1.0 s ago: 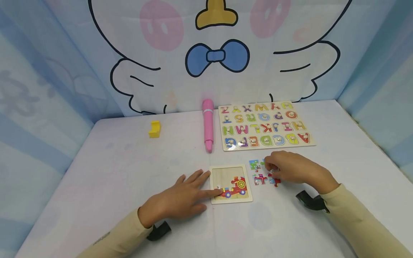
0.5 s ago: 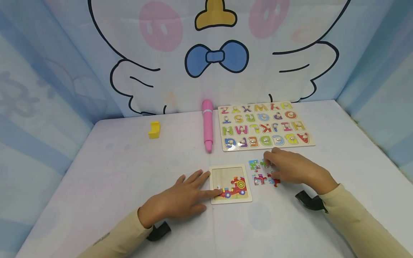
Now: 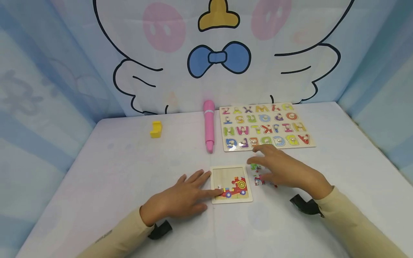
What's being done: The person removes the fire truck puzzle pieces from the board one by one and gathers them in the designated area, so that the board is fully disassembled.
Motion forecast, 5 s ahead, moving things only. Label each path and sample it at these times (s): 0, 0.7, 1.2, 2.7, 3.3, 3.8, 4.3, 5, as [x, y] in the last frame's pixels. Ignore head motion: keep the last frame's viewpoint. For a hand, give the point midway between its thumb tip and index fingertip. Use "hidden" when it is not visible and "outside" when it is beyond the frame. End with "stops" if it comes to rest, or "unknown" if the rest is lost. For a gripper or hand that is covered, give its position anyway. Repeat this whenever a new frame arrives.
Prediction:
red puzzle piece with yellow hose reel: [241, 183] [241, 183] [240, 183] [290, 180] stops
right hand: [254, 173] [239, 181] [238, 182] [290, 178] [284, 177] [283, 177] [283, 175] [226, 188]

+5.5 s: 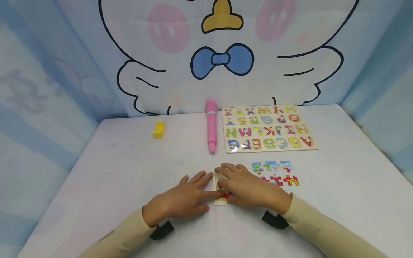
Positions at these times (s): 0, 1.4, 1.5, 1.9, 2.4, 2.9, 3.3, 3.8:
puzzle piece with red truck front: hidden [222, 194] [222, 193] [222, 194] [232, 181] [258, 181] [264, 193] [234, 187]
red puzzle piece with blue wheel: [228, 196] hidden hidden hidden hidden [265, 185] [273, 197] [242, 189]
right hand: [225, 195] [221, 192] [221, 192] [222, 194] [232, 181] [257, 181] [264, 191] [236, 185]

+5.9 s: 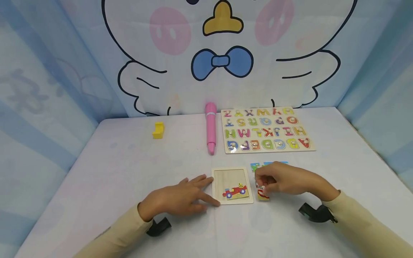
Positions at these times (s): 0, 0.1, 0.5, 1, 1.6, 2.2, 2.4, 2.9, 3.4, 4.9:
red puzzle piece with blue wheel: [230, 193] [230, 193] [230, 193] [230, 193] [230, 193] [230, 193] [229, 194] [230, 195] [230, 196] [280, 200]
right hand: [264, 190] [265, 193] [265, 193] [262, 193] [251, 190] [232, 192] [231, 194] [230, 193] [231, 194] [278, 199]

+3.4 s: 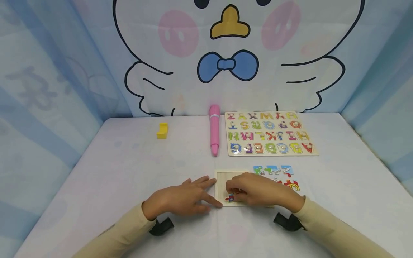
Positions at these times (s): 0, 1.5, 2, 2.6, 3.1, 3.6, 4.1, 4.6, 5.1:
red puzzle piece with blue wheel: [232, 198] [282, 204] stops
puzzle piece with truck rear and wheel: [244, 194] [244, 194] [244, 194] [244, 194] [244, 194] [244, 194] [244, 194] [245, 196] [253, 192]
right hand: [234, 197] [281, 203] [280, 204] [278, 199] [278, 195] [247, 191] [241, 196] [244, 197] [253, 195]

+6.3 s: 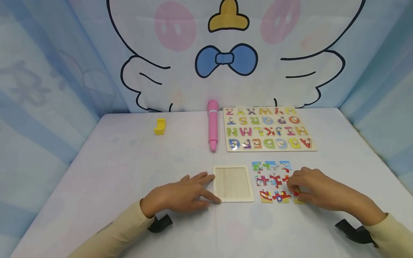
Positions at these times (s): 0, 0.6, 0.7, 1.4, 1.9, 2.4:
right hand: [290, 198] [289, 194] [289, 193] [289, 188] stops

